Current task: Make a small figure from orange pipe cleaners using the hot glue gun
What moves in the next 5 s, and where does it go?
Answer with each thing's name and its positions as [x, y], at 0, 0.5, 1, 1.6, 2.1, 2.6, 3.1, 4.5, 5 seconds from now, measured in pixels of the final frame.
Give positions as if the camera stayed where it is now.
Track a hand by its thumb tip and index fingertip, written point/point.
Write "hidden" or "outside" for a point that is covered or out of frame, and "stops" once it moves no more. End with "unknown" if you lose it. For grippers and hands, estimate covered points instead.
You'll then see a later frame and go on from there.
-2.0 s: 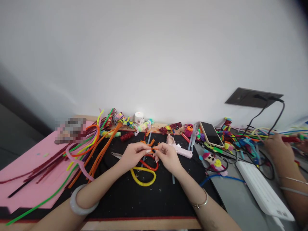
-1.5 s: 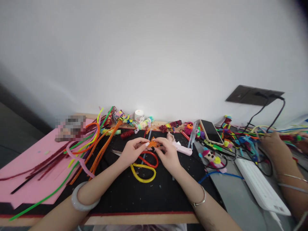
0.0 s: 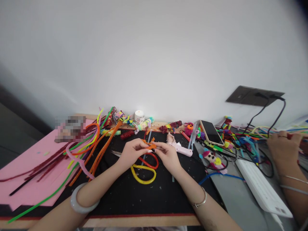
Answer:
orange pipe cleaner figure: [152, 147] [152, 146] [153, 148] [152, 145] [149, 142] [145, 138] [144, 136] [145, 141] [146, 142]
pale pink hot glue gun: [175, 145] [175, 145] [175, 145] [175, 145] [173, 145] [171, 144] [175, 139] [168, 144] [169, 144]
left hand: [151, 150]/[148, 150] [151, 149]/[150, 145] [150, 149]/[150, 152] [150, 150]/[152, 142] [150, 146]/[150, 142] [146, 140]/[146, 136] [142, 137]/[142, 134] [147, 142]/[145, 139] [148, 143]/[146, 140]

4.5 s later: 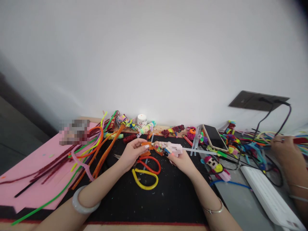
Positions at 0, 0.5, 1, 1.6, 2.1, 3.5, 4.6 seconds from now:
pale pink hot glue gun: [170, 148] [171, 149] [172, 149] [172, 149] [171, 149] [173, 148] [175, 143]
right hand: [166, 154]/[165, 152] [168, 154]/[164, 149] [168, 154]/[165, 151] [168, 155]/[165, 153] [167, 155]/[166, 156] [169, 151]/[171, 153] [174, 147]/[174, 148]

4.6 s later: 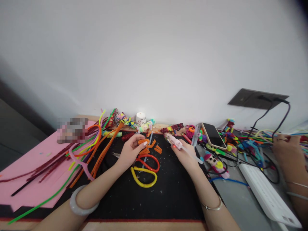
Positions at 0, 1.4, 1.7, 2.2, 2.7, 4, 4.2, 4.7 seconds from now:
pale pink hot glue gun: [174, 141] [168, 146] stops
left hand: [147, 143]/[145, 139] [149, 147]/[147, 144] stops
right hand: [173, 145]/[173, 146] [172, 152]/[171, 145] [172, 151]/[170, 144] [172, 151]/[171, 143] [172, 150]/[170, 143] [170, 150]/[168, 143] stops

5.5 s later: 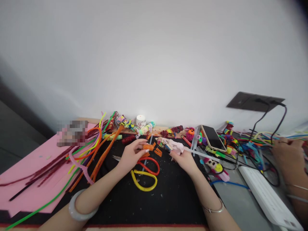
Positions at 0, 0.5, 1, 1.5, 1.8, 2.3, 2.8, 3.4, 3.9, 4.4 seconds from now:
pale pink hot glue gun: [172, 146] [169, 151] [168, 151] [170, 150] [170, 150] [170, 150] [171, 150] [169, 150] [169, 150] [171, 147]
right hand: [170, 151]/[167, 148] [165, 157]/[161, 151] [165, 157]/[161, 153] [166, 156]/[162, 147] [167, 155]/[162, 147] [167, 155]/[162, 146] [167, 154]/[163, 151] [165, 155]/[161, 147] [166, 155]/[161, 148] [170, 151]/[170, 151]

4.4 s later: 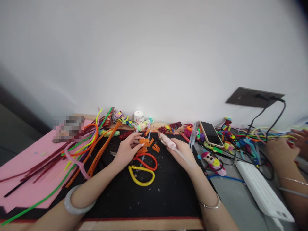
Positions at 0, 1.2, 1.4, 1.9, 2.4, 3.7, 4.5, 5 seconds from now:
orange pipe cleaner figure: [144, 141] [140, 136] [141, 137] [144, 140] [149, 147] [149, 146] [150, 146] [151, 147]
left hand: [144, 144]/[142, 135] [140, 139]/[137, 129] [141, 140]/[138, 130] [145, 143]/[143, 134] [149, 151]/[150, 144] [149, 149]/[149, 143] [149, 148]/[149, 143] [151, 150]/[149, 146]
right hand: [168, 147]/[168, 147] [161, 149]/[159, 149] [159, 150]/[157, 150] [162, 146]/[158, 147] [159, 148]/[154, 148] [156, 152]/[150, 146] [155, 152]/[155, 143] [157, 151]/[155, 146]

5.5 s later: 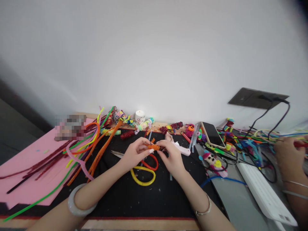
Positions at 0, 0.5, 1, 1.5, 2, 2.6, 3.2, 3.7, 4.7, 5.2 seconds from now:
orange pipe cleaner figure: [154, 147] [154, 146] [146, 138] [135, 131] [119, 123] [141, 135] [144, 137] [144, 137] [142, 136] [141, 137]
scissors with red and yellow handles: [141, 168] [141, 168] [141, 168] [141, 168] [150, 156] [164, 148] [162, 146] [159, 149] [159, 150] [160, 151]
left hand: [153, 150]/[151, 146] [154, 151]/[148, 148] [148, 143]/[143, 133] [138, 135]/[134, 126] [125, 126]/[119, 119] [144, 139]/[142, 132] [146, 141]/[145, 134] stops
right hand: [159, 150]/[155, 146] [160, 150]/[158, 142] [154, 157]/[153, 157] [151, 172]/[145, 161] [161, 168]/[157, 155] [157, 155]/[163, 154] [160, 152]/[163, 143] [158, 154]/[161, 146] [158, 156]/[162, 153] [160, 155]/[165, 156]

